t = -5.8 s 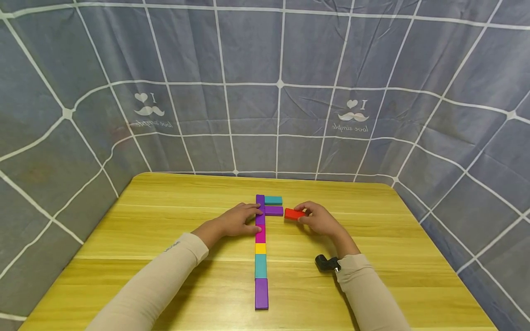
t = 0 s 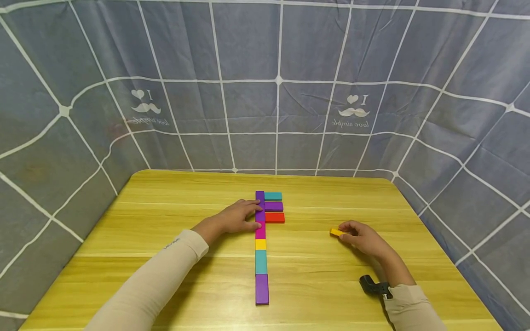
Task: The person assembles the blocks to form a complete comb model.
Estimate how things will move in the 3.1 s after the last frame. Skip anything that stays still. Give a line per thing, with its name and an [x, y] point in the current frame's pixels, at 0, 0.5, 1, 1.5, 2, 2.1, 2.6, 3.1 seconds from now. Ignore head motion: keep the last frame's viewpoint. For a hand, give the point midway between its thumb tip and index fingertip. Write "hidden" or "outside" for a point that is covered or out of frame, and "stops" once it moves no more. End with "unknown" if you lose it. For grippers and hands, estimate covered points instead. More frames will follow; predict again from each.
yellow rectangular block: [340, 234] [341, 234] [339, 233] [321, 227] [299, 227] [294, 226] [282, 232] hidden
right hand: [337, 233] [339, 237] [339, 234] [322, 229] [300, 228] [295, 228] [282, 231] unknown

